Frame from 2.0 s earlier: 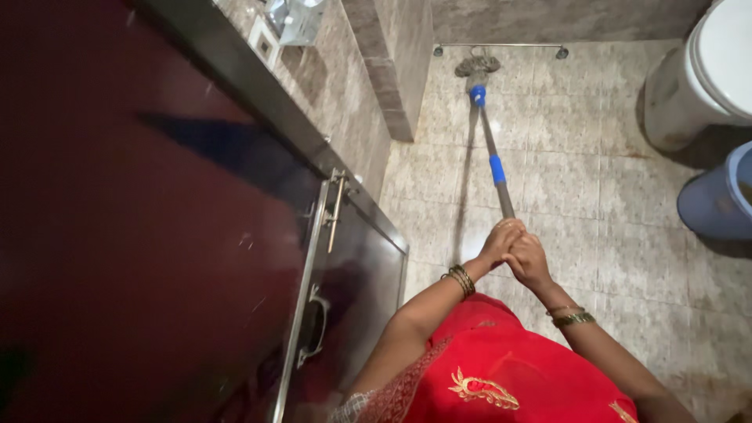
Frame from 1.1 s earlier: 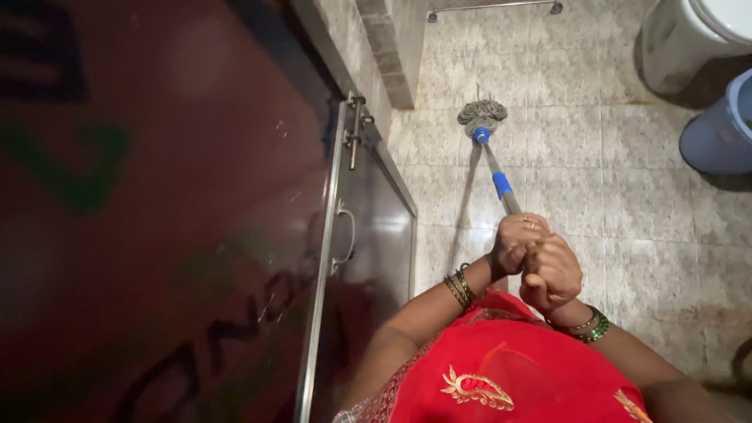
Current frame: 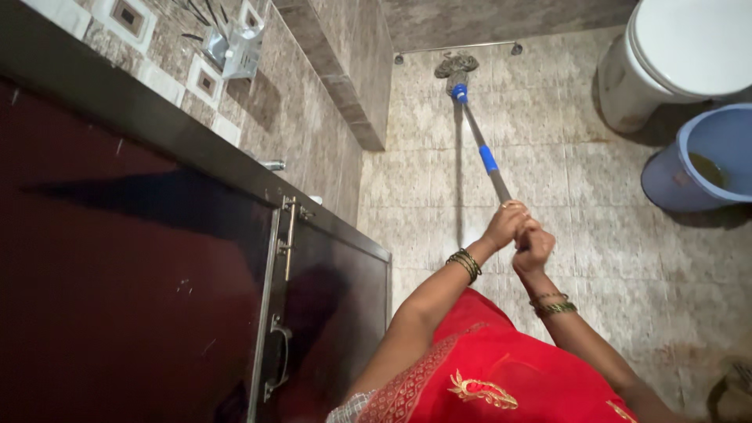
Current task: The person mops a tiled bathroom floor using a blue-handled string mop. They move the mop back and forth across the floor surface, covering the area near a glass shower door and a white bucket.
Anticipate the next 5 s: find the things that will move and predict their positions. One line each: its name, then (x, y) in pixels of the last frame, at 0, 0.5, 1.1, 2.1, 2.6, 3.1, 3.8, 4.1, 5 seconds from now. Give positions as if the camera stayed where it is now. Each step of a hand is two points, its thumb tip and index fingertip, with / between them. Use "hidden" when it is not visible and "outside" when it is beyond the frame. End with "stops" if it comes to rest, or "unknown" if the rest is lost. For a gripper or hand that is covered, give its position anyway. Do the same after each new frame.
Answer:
blue-handled string mop: (483, 148) (493, 299) (514, 269) (509, 227) (486, 359) (513, 265) (532, 179) (509, 272) (533, 309)
left hand: (527, 213)/(530, 213) (546, 356)/(553, 361) (535, 306)/(541, 310) (521, 295)/(530, 300) outside (539, 320)/(544, 317) (545, 241)/(553, 235) (544, 349)/(549, 351) (598, 399)/(586, 383)
right hand: (531, 230)/(524, 246) outside (535, 392)/(524, 381) (508, 326)/(510, 336) outside (511, 365)/(524, 372) (529, 263)/(533, 270) (527, 401)/(533, 406) (590, 410)/outside

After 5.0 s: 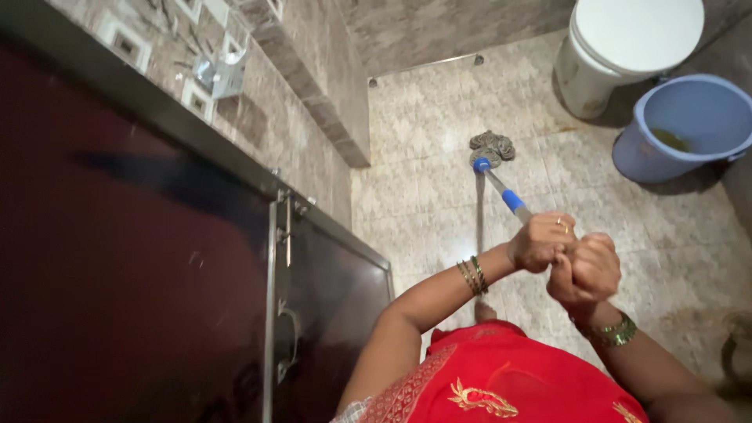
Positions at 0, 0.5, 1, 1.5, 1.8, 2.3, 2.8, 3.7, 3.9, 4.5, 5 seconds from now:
blue-handled string mop: (506, 193) (505, 118) (502, 198) (480, 320) (485, 287) (463, 149) (457, 215) (447, 300) (434, 258) (410, 181) (433, 253)
left hand: (569, 252)/(561, 250) (540, 167)/(542, 168) (513, 257)/(518, 256) outside/(553, 400) (569, 393)/(569, 344) (495, 202)/(501, 180) (492, 274)/(492, 271) (533, 388)/(521, 363) (516, 331)/(504, 303) (430, 219)/(444, 221) (482, 320)/(474, 308)
right hand: (561, 251)/(565, 267) (514, 183)/(526, 194) (500, 282)/(507, 295) outside outside (489, 197)/(495, 204) (454, 324)/(466, 315) outside (498, 379)/(517, 356) (420, 259)/(434, 254) (454, 349)/(460, 349)

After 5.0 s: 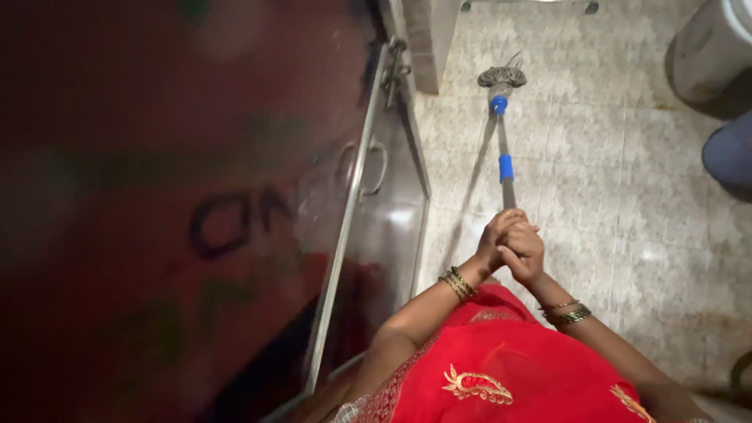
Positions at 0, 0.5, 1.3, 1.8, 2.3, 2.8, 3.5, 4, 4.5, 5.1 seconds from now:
blue-handled string mop: (504, 156) (501, 231) (504, 131) (494, 140) (496, 221) (489, 224) (476, 150) (496, 185) (517, 276) (511, 231)
left hand: (531, 235)/(527, 223) (562, 309)/(561, 298) (551, 176)/(548, 160) (524, 193)/(524, 196) (553, 303)/(556, 284) (569, 297)/(569, 281) (502, 208)/(509, 211) (544, 259)/(543, 250) (584, 383)/(584, 358) (557, 308)/(556, 298)
right hand: (499, 248)/(504, 251) (522, 364)/(548, 364) (525, 179)/(543, 184) (488, 218)/(506, 221) (516, 339)/(535, 339) (526, 353)/(551, 349) (477, 242)/(496, 244) (509, 283)/(532, 287) (555, 404)/(581, 422) (519, 334)/(538, 341)

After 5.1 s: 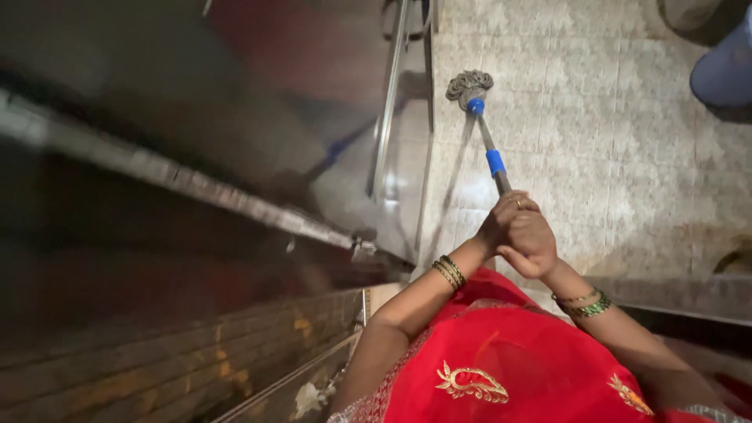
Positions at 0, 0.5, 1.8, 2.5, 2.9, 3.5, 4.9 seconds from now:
blue-handled string mop: (491, 152) (481, 96) (527, 231) (525, 103) (527, 161) (539, 227) (539, 215)
left hand: (536, 225)/(536, 215) (512, 166)/(510, 167) (574, 332)/(584, 318) (563, 174)/(560, 164) (590, 256)/(593, 247) (564, 324)/(603, 315) (579, 307)/(589, 292)
right hand: (499, 247)/(517, 251) (484, 177)/(496, 184) (559, 357)/(580, 370) (562, 165)/(555, 181) (610, 256)/(595, 268) (577, 357)/(589, 367) (549, 336)/(568, 343)

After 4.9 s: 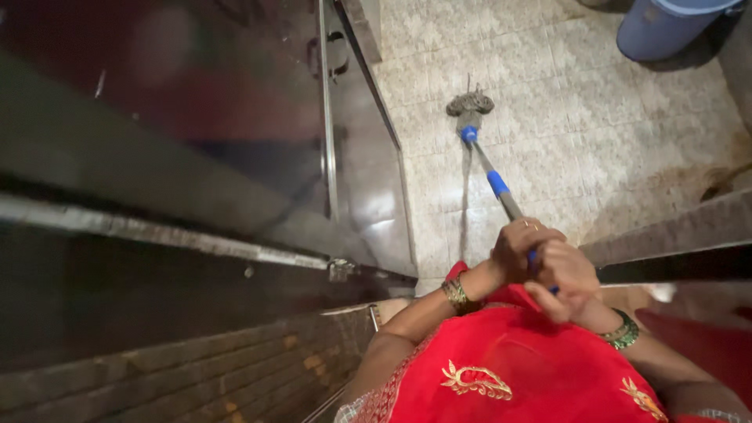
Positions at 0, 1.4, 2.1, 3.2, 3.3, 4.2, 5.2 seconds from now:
blue-handled string mop: (492, 174) (501, 96) (518, 215) (500, 98) (499, 102) (549, 213) (545, 87)
left hand: (551, 253)/(556, 236) (541, 183)/(545, 169) (566, 316)/(573, 298) (545, 160)/(545, 148) (542, 173)/(542, 163) (625, 314)/(639, 294) (580, 156)/(589, 142)
right hand: (523, 280)/(542, 283) (516, 177)/(531, 187) (556, 327)/(575, 334) (521, 153)/(532, 166) (517, 168)/(524, 181) (619, 317)/(624, 327) (558, 145)/(571, 163)

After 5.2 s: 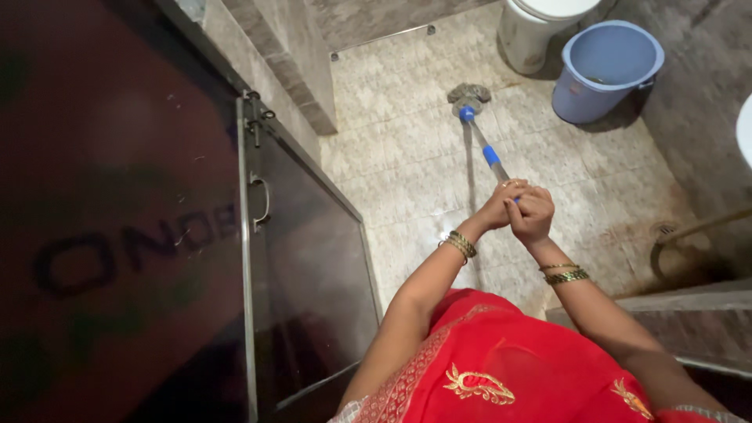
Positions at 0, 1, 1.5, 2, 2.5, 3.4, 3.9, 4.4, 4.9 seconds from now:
blue-handled string mop: (486, 148) (519, 248) (521, 207) (519, 145) (512, 191) (534, 243) (520, 158) (531, 190) (556, 275)
left hand: (529, 205)/(535, 192) (569, 341)/(584, 322) (556, 286)/(566, 264) (548, 213)/(553, 200) (553, 286)/(559, 276) (566, 335)/(574, 321) (538, 235)/(547, 223) (547, 285)/(554, 269) (584, 384)/(597, 359)
right hand: (506, 200)/(519, 215) (566, 361)/(573, 367) (548, 285)/(551, 294) (519, 201)/(531, 215) (536, 281)/(545, 297) (564, 340)/(577, 357) (517, 223)/(529, 240) (526, 278)/(538, 295) (578, 390)/(588, 403)

